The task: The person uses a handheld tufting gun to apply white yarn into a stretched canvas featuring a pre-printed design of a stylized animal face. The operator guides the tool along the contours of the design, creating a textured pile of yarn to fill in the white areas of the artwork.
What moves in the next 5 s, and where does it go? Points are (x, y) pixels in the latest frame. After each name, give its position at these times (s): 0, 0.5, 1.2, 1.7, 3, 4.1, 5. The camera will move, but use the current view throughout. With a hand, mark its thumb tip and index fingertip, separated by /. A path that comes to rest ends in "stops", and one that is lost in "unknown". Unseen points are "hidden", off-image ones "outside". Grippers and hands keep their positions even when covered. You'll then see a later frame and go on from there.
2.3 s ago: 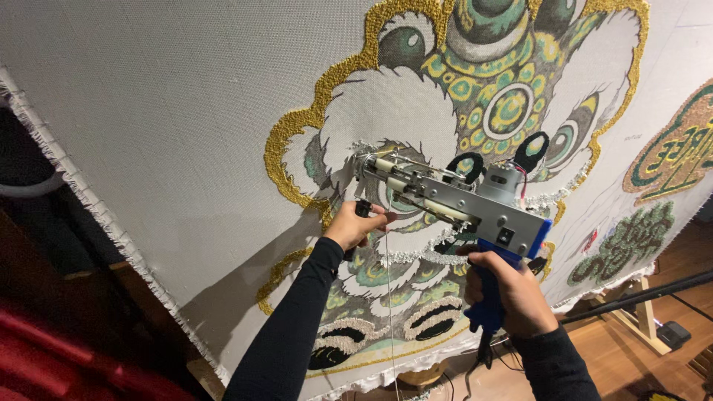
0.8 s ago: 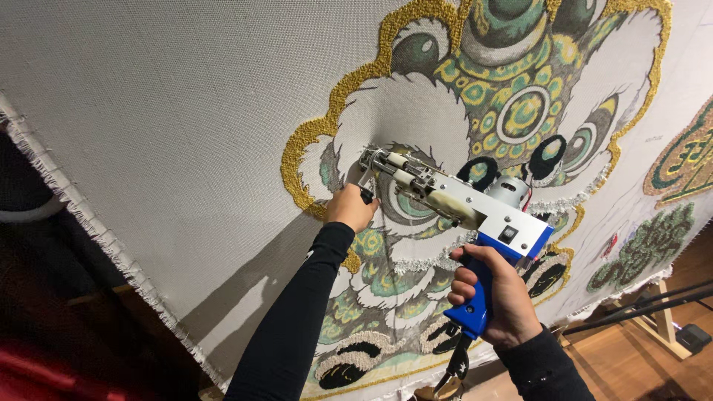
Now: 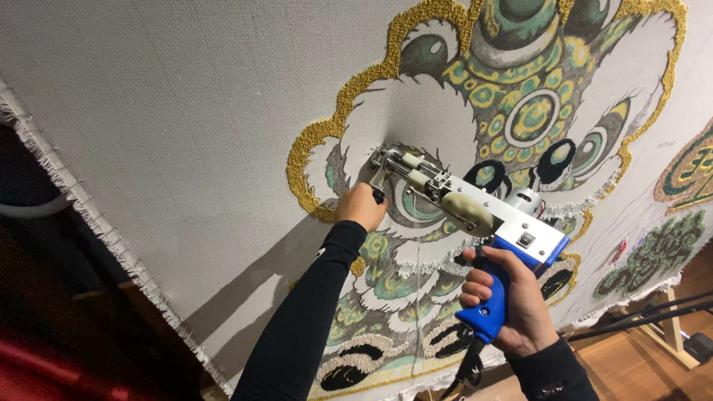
silver and blue tufting gun: (481, 214) (488, 214) (511, 219) (539, 228) (549, 211) (487, 191) (474, 191)
left hand: (385, 201)/(372, 206) (390, 202)/(376, 201) (427, 216)/(411, 213) (455, 221)/(435, 202) (446, 226)/(452, 229) (390, 203)/(373, 213) (381, 204)/(367, 207)
right hand: (486, 250)/(470, 257) (496, 251)/(479, 256) (540, 268)/(507, 260) (579, 292)/(538, 274) (583, 271)/(551, 253) (543, 217)/(530, 171) (551, 211)/(517, 169)

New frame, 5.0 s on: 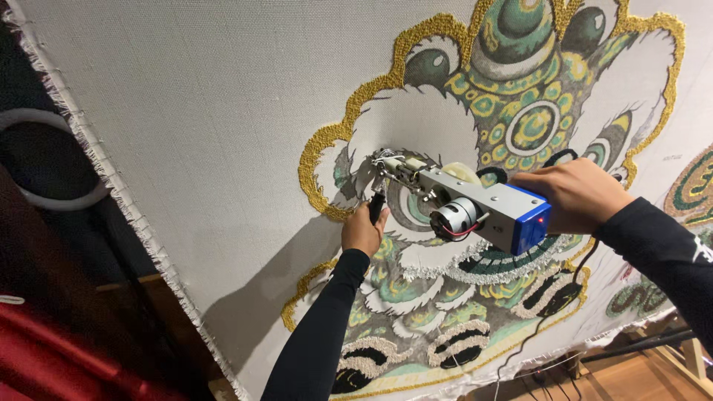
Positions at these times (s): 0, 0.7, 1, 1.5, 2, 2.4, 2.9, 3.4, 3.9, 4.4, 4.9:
silver and blue tufting gun: (470, 198) (459, 214) (456, 214) (465, 224) (532, 224) (557, 216) (563, 211) (551, 211) (540, 207) (502, 194) (487, 199)
left hand: (385, 211)/(373, 213) (391, 216)/(372, 229) (389, 219)/(370, 228) (396, 223)/(380, 232) (442, 237)/(445, 237) (458, 231)/(462, 241) (467, 238)/(468, 242) (453, 232)/(456, 236) (449, 241)/(448, 246) (415, 210)/(402, 222) (406, 206)/(397, 211)
right hand: (538, 216)/(507, 177) (529, 215)/(497, 185) (528, 211)/(496, 186) (523, 229)/(492, 189) (569, 265)/(566, 235) (591, 268)/(584, 252) (597, 269)/(570, 241) (585, 264)/(558, 241) (576, 259)/(550, 239) (536, 235)/(533, 205) (519, 239)/(514, 219)

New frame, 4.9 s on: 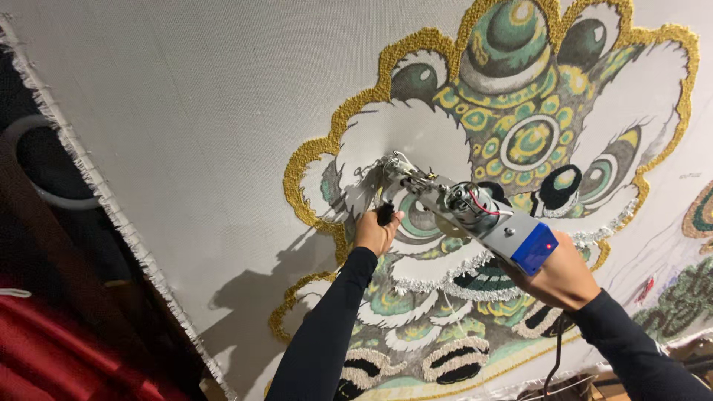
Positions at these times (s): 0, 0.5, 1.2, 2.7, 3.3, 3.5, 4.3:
silver and blue tufting gun: (477, 214) (472, 210) (523, 220) (487, 218) (478, 212) (476, 209) (561, 224)
left hand: (398, 216)/(390, 221) (393, 212)/(390, 222) (432, 226)/(438, 230) (415, 217)/(404, 225) (405, 207)/(406, 206) (403, 204)/(403, 203) (455, 231)/(450, 236)
right hand: (502, 259)/(498, 238) (492, 256)/(490, 233) (555, 274)/(534, 243) (511, 264)/(510, 233) (498, 256)/(494, 233) (493, 259)/(492, 232) (586, 293)/(553, 259)

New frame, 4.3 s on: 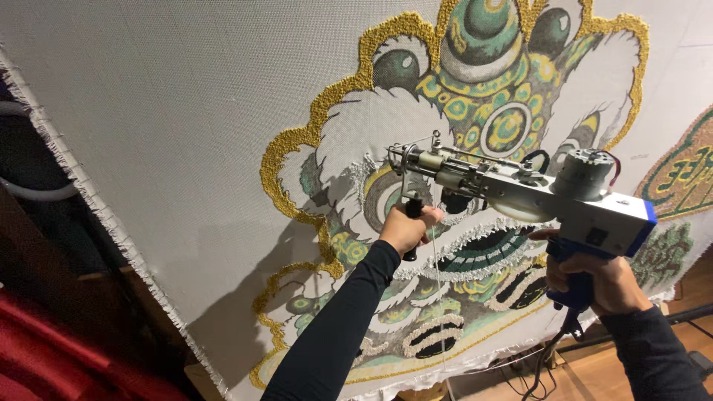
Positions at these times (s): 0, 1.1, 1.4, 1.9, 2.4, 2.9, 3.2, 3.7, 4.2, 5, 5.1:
silver and blue tufting gun: (540, 203) (520, 211) (513, 208) (471, 192) (465, 190) (465, 185) (485, 187) (554, 200) (469, 227) (396, 264) (396, 263)
left hand: (440, 213)/(435, 219) (432, 220)/(433, 221) (430, 216)/(429, 217) (395, 197)/(382, 211) (384, 189)/(372, 202) (383, 179)/(371, 195) (411, 190)/(406, 188) (451, 204)/(454, 208) (394, 261)/(400, 253) (346, 286)/(350, 279) (347, 280)/(350, 282)
right hand: (565, 266)/(534, 236) (545, 270)/(519, 245) (539, 267)/(514, 243) (496, 238)/(495, 212) (484, 235)/(485, 208) (480, 234)/(478, 219) (499, 232)/(488, 213) (589, 266)/(548, 238) (532, 227)/(519, 214) (375, 167)/(375, 177) (376, 169)/(374, 174)

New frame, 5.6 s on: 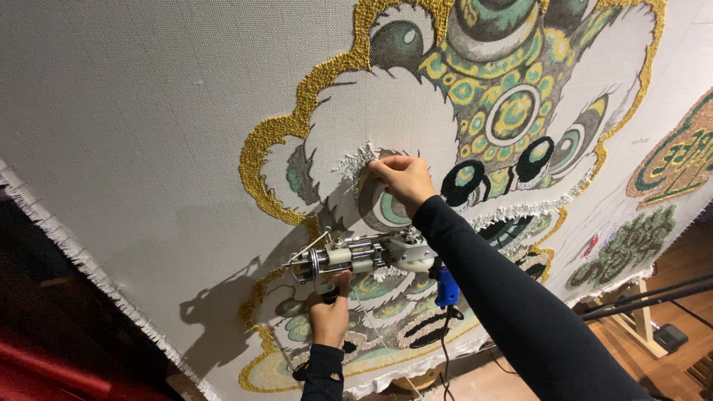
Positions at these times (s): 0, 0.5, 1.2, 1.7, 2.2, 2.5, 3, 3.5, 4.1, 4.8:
silver and blue tufting gun: (392, 254) (391, 256) (392, 262) (399, 267) (398, 275) (401, 278) (399, 282) (415, 256) (501, 260) (538, 269)
left hand: (347, 275)/(347, 277) (344, 280)/(341, 278) (343, 285)/(343, 284) (346, 286)/(349, 291) (346, 292)/(348, 297) (347, 296)/(346, 302) (339, 301)/(340, 305) (345, 282)/(350, 278) (416, 265)/(421, 270) (444, 271)/(433, 273)
right hand: (374, 164)/(372, 168) (383, 171)/(384, 177) (382, 178)/(384, 183) (396, 211)/(405, 204) (377, 206)/(388, 197) (378, 172)/(381, 169) (374, 169)/(373, 152) (505, 235)/(463, 239) (543, 294)/(527, 304) (573, 312)/(549, 322)

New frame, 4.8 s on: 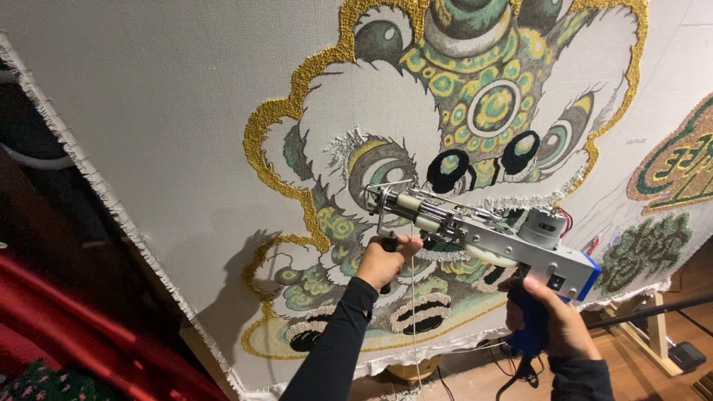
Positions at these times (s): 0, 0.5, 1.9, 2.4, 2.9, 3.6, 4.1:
silver and blue tufting gun: (501, 244) (481, 238) (456, 223) (428, 209) (415, 212) (423, 203) (427, 199)
left hand: (418, 243)/(409, 245) (404, 236)/(401, 234) (389, 217)/(384, 218) (368, 199)/(354, 214) (356, 195)/(345, 210) (360, 189)/(345, 199) (361, 184)/(349, 193)
right hand: (530, 283)/(510, 293) (495, 275)/(484, 281) (467, 253)/(457, 263) (421, 241)/(427, 244) (404, 243)/(406, 250) (411, 232)/(408, 242) (414, 224)/(407, 240)

